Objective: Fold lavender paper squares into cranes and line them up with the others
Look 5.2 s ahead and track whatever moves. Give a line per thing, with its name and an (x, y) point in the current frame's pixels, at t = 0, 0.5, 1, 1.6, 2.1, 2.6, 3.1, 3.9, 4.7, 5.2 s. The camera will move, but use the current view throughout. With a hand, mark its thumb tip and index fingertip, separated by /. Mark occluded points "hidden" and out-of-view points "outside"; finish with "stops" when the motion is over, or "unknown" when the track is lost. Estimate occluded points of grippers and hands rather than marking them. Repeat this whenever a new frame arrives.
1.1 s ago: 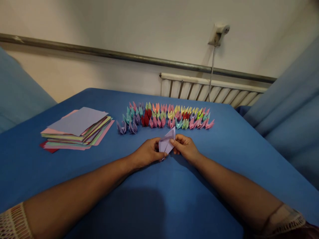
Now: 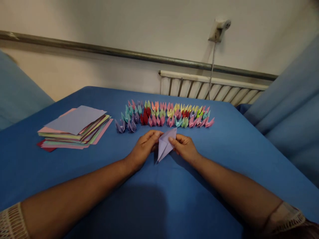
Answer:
folded lavender origami paper: (165, 144) (167, 147) (164, 152) (165, 146) (163, 148) (166, 148) stops
left hand: (162, 135)/(164, 136) (169, 142)/(163, 143) (170, 148)/(164, 146) (169, 148)/(166, 144) (161, 150)/(165, 140) (167, 151)/(169, 147) (166, 149)/(162, 151) stops
right hand: (168, 139)/(171, 147) (169, 139)/(172, 150) (170, 139)/(172, 142) (170, 139)/(173, 140) (171, 148)/(172, 150) (184, 151)/(178, 148) (180, 159)/(169, 152) stops

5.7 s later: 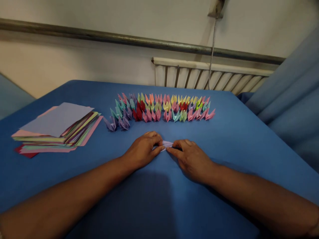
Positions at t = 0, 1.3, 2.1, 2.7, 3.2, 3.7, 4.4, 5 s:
left hand: (164, 147)/(162, 148) (163, 146)/(161, 147) (162, 147)/(161, 147) (162, 147)/(161, 147) (161, 145)/(162, 145) (160, 146)/(160, 147) (162, 149)/(160, 150) (156, 149)/(158, 148)
right hand: (177, 156)/(166, 150) (178, 156)/(167, 147) (178, 155)/(169, 147) (177, 156)/(171, 146) (177, 156)/(173, 145) (177, 155)/(169, 145) (171, 159)/(169, 142) (164, 164)/(167, 143)

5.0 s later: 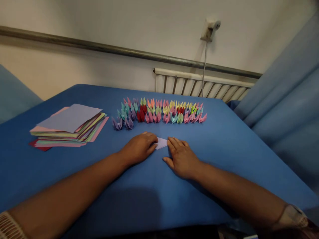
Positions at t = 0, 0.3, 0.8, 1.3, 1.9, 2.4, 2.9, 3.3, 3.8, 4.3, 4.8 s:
folded lavender origami paper: (161, 143) (156, 143) (155, 144) (158, 144) (158, 147) stops
left hand: (157, 145)/(158, 145) (149, 148)/(153, 144) (151, 149)/(152, 147) (155, 149)/(156, 150) (154, 149)/(153, 150) (153, 148)/(150, 149) (154, 145)/(154, 141) (156, 145)/(158, 143) (155, 146)/(157, 146) (156, 150)/(157, 153) (157, 146)/(157, 148)
right hand: (164, 158)/(166, 142) (162, 149)/(160, 137) (160, 157)/(158, 144) (162, 148)/(161, 148) (163, 148)/(164, 150) (163, 150)/(161, 150) (164, 156)/(159, 152) (162, 158)/(159, 154) (162, 158)/(157, 151) (161, 150)/(159, 151) (162, 146)/(162, 148)

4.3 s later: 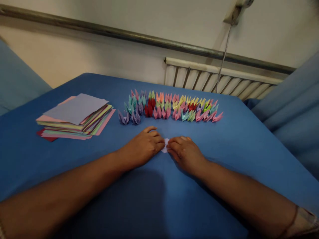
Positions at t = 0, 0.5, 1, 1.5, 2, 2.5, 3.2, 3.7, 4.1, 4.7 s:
left hand: (164, 148)/(165, 151) (165, 144)/(164, 146) (162, 142)/(162, 143) (165, 143)/(165, 140) (165, 145)/(166, 141) (165, 146)/(167, 140) (161, 147)/(163, 147) (161, 147)/(160, 150) stops
right hand: (169, 149)/(167, 149) (170, 145)/(170, 146) (173, 143)/(173, 144) (170, 144)/(172, 144) (170, 146)/(170, 146) (170, 146)/(167, 138) (169, 149)/(168, 150) (170, 148)/(171, 150) (170, 155)/(165, 151) (171, 158)/(169, 156)

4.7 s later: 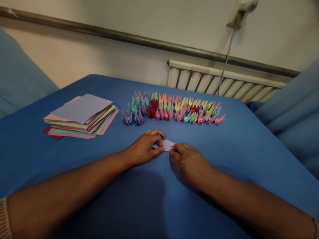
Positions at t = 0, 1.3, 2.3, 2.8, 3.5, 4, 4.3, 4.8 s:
left hand: (163, 149)/(162, 149) (164, 146)/(164, 142) (165, 145)/(168, 141) (164, 151)/(165, 146) (165, 149)/(164, 150) (165, 145)/(166, 145) (165, 144)/(168, 143) (167, 149)/(169, 145)
right hand: (173, 159)/(170, 157) (169, 162)/(164, 153) (170, 161)/(165, 151) (170, 162)/(166, 152) (171, 149)/(169, 151) (172, 145)/(170, 144) (172, 145)/(170, 145) (170, 151)/(172, 149)

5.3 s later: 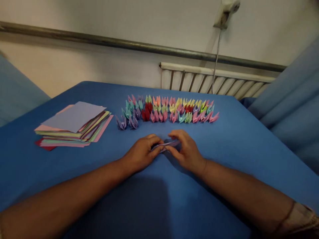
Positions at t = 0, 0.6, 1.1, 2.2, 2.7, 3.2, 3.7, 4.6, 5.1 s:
left hand: (164, 147)/(164, 149) (166, 145)/(165, 148) (168, 149)/(162, 151) (163, 147)/(167, 142) (164, 144)/(165, 144) (167, 147)/(164, 143) (167, 147)/(162, 144) (165, 144)/(164, 149) (166, 148)/(161, 137)
right hand: (167, 146)/(168, 139) (166, 147)/(168, 151) (165, 150)/(167, 152) (171, 143)/(169, 141) (168, 145)/(170, 144) (166, 147)/(172, 151) (169, 141)/(172, 151) (170, 147)/(167, 145) (168, 149)/(171, 146)

